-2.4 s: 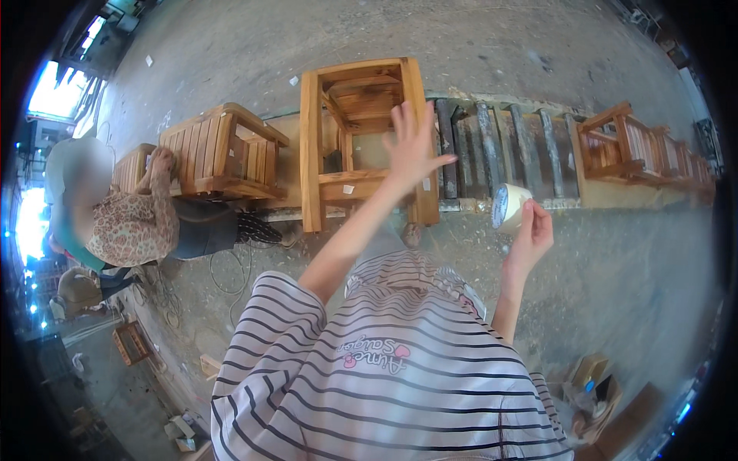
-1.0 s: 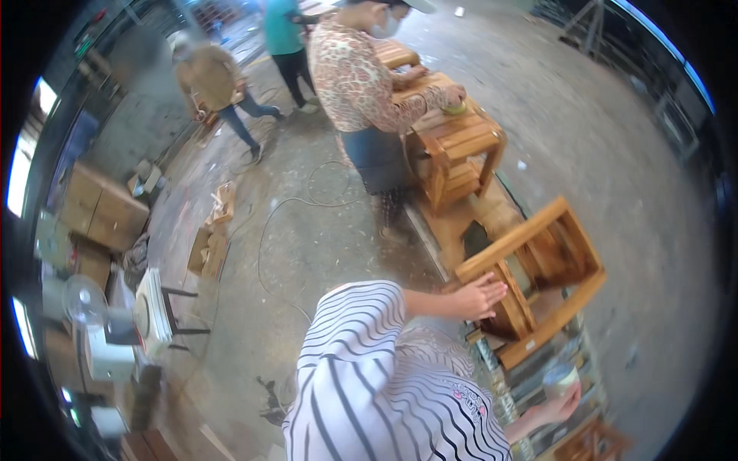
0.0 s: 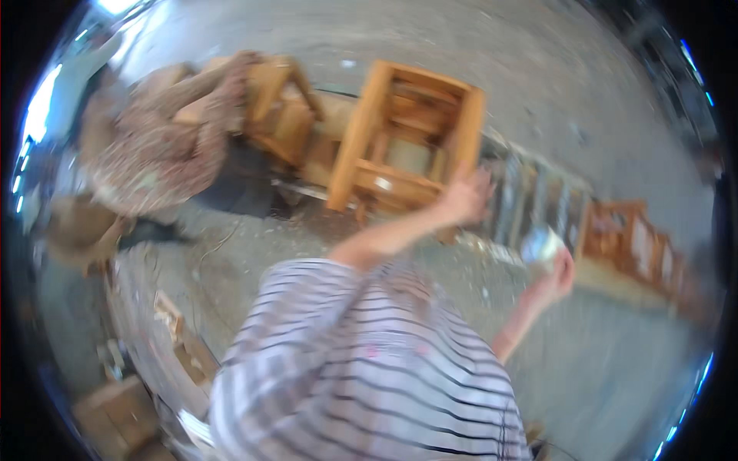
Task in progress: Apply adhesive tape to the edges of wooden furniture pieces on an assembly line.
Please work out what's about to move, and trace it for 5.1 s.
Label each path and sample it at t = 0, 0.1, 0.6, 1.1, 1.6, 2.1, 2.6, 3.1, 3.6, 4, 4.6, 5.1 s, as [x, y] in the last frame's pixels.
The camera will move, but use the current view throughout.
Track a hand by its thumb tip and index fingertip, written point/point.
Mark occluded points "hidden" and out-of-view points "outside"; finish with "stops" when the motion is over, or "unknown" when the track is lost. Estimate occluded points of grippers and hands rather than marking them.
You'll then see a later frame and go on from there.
slatted wooden bench: [407, 144] [407, 144] [423, 163] [445, 196] [473, 219] [430, 209] [402, 185] stops
roll of cream masking tape: [542, 247] [548, 255] [513, 222] [469, 205] [531, 240] [500, 242] [480, 217] [486, 207] [491, 226] [454, 244] [439, 284] [425, 303]
left hand: [482, 208]/[492, 190] [492, 207]/[498, 185] [365, 157]/[351, 166] [448, 223]/[425, 227] [394, 180]/[384, 177] [350, 154]/[356, 174] [337, 140]/[326, 141] [321, 145]/[312, 146] [333, 300]/[342, 313] [392, 224]/[397, 222] [441, 273]/[441, 271] [427, 286]/[424, 286]
right hand: [561, 253]/[562, 251] [566, 257]/[567, 253] [531, 226]/[535, 215] [471, 195]/[476, 191] [539, 229]/[542, 237] [524, 231]/[524, 241] [482, 202]/[488, 212] [488, 203]/[494, 205] [496, 227]/[502, 222] [466, 243]/[474, 228] [443, 282]/[447, 262] [429, 294]/[429, 295]

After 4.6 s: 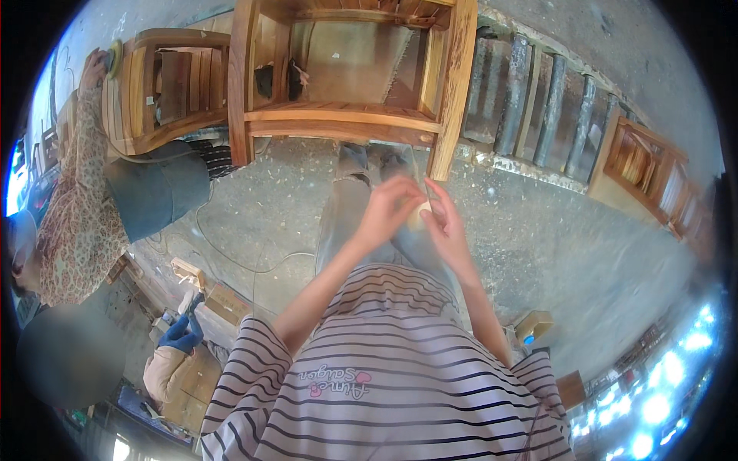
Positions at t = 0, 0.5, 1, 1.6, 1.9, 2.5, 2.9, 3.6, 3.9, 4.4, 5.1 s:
roll of cream masking tape: [419, 216] [409, 230] [412, 242] [435, 220] [428, 225] [375, 256] [277, 102] [267, 41] [289, 25] [310, 31] [371, 134]
small piece of masking tape: hidden hidden [384, 141] [394, 132] [390, 131] [404, 134] hidden hidden hidden hidden hidden
left hand: [419, 203]/[419, 198] [407, 209]/[404, 208] [382, 144]/[376, 142] [390, 129]/[372, 131] [391, 127]/[386, 128] [411, 132]/[402, 126] [336, 125]/[334, 110] outside [264, 17]/[277, 2] [310, 39]/[313, 23] [366, 104]/[361, 101]
right hand: [424, 213]/[428, 182] [412, 217]/[414, 218] [421, 235]/[421, 235] [442, 215]/[442, 215] [396, 294]/[394, 279] [298, 314]/[340, 358] [283, 123]/[280, 114] [272, 50]/[288, 14] [293, 39]/[308, 7] [316, 53]/[323, 12] [377, 120]/[380, 122]

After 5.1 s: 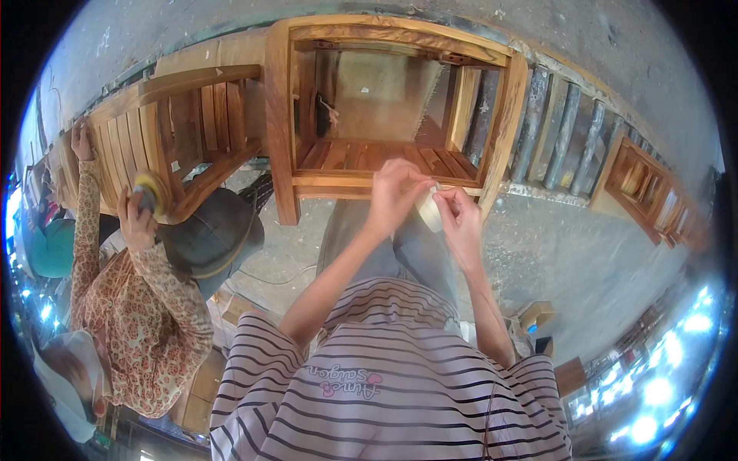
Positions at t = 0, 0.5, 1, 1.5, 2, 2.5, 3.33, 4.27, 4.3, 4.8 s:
roll of cream masking tape: [431, 211] [450, 233] [473, 249] [517, 205] [519, 204] [539, 190] [657, 284] [613, 439] [613, 437] [618, 428]
small piece of masking tape: hidden [462, 212] [423, 92] [470, 88] [510, 87] [499, 83] hidden hidden hidden hidden
left hand: [429, 186]/[423, 181] [459, 206]/[456, 202] [419, 100]/[415, 90] [523, 71]/[522, 40] [512, 87]/[503, 72] [502, 84]/[489, 38] [615, 305]/[693, 269] [574, 422]/outside [573, 425]/[630, 453] [575, 439]/outside
right hand: [437, 199]/[438, 198] [463, 220]/[461, 221] [485, 243]/[483, 243] [525, 208]/[526, 205] [527, 210]/[528, 206] [544, 203]/[548, 196] [650, 303]/[687, 248] unknown

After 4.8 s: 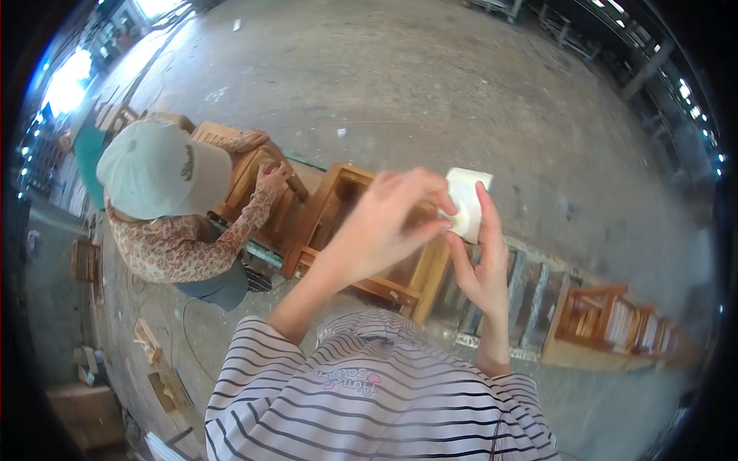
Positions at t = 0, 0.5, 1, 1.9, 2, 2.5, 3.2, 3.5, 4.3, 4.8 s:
roll of cream masking tape: [466, 204] [459, 205] [456, 212] [451, 214] [452, 212] [456, 202] [462, 218] [465, 213] [472, 196] [449, 208]
left hand: [439, 222]/[443, 195] [444, 218]/[442, 187] [437, 224]/[437, 197] [435, 230]/[446, 192] [436, 230]/[446, 190] [446, 209]/[453, 173] [456, 239]/[457, 200] [448, 227]/[453, 205] [456, 213]/[458, 200] [436, 211]/[442, 203]
right hand: [452, 234]/[475, 185] [453, 231]/[464, 188] [448, 238]/[454, 193] [441, 240]/[445, 195] [443, 236]/[447, 192] [448, 226]/[459, 182] [452, 230]/[475, 186] [458, 231]/[482, 183] [456, 219]/[496, 173] [443, 228]/[466, 180]

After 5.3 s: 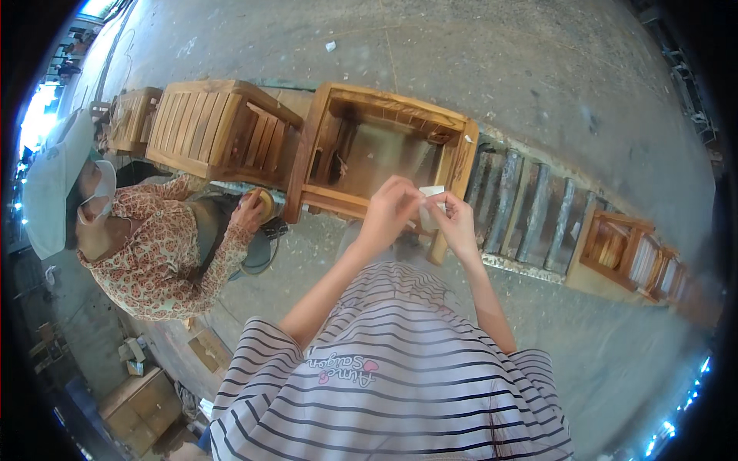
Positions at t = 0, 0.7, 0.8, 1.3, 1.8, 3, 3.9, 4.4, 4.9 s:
slatted wooden bench: [384, 164] [384, 164] [384, 164] [386, 173] [382, 173] [388, 140] [388, 140] [388, 140] [367, 205]
roll of cream masking tape: [430, 207] [377, 247] [389, 248] [491, 205] [465, 196] [516, 202] [530, 206] [483, 226] [473, 240]
dark green cloth: hidden [333, 168] [333, 168] [333, 168] [333, 168] hidden hidden [226, 112] [334, 191]
small piece of masking tape: hidden [298, 168] [290, 140] [307, 111] hidden hidden hidden hidden hidden
left hand: [419, 201]/[416, 195] [304, 168]/[305, 168] [296, 150]/[287, 144] [323, 136]/[308, 112] [309, 109]/[303, 112] [296, 154]/[299, 155] [292, 160]/[294, 159] [224, 115]/[229, 108] [293, 171]/[268, 160]
right hand: [428, 205]/[425, 202] [375, 238]/[378, 242] [389, 239]/[391, 242] [494, 199]/[497, 198] [488, 190]/[481, 189] [529, 185]/[526, 177] [540, 187]/[537, 180] [503, 203]/[497, 199] [480, 225]/[465, 224]

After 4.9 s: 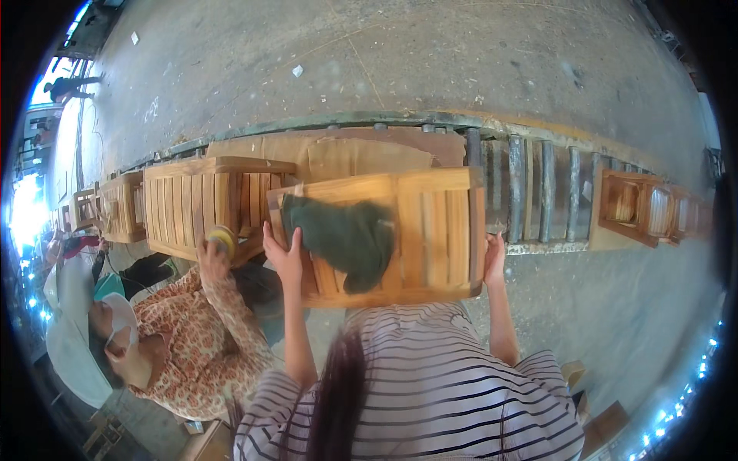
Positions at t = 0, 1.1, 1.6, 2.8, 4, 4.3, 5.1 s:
slatted wooden bench: [378, 236] [397, 214] stops
roll of cream masking tape: [490, 244] [504, 210] [511, 261] hidden hidden hidden [513, 325]
dark green cloth: [344, 239] [370, 210] [485, 256] [414, 300] [437, 316] [439, 303] [585, 442]
small piece of masking tape: hidden [333, 166] [474, 234] [375, 220] [388, 229] [392, 232] hidden
left hand: [297, 231]/[269, 224] [375, 191]/[337, 165] [463, 270]/[469, 240] [375, 219]/[370, 217] [395, 172]/[375, 150] [442, 278]/[438, 256] [635, 407]/[658, 376]
right hand: [494, 228]/[479, 229] [508, 201]/[506, 201] [474, 272]/[498, 261] [428, 302]/[431, 291] [456, 320]/[461, 310] [459, 314]/[462, 306] [524, 322]/[521, 317]

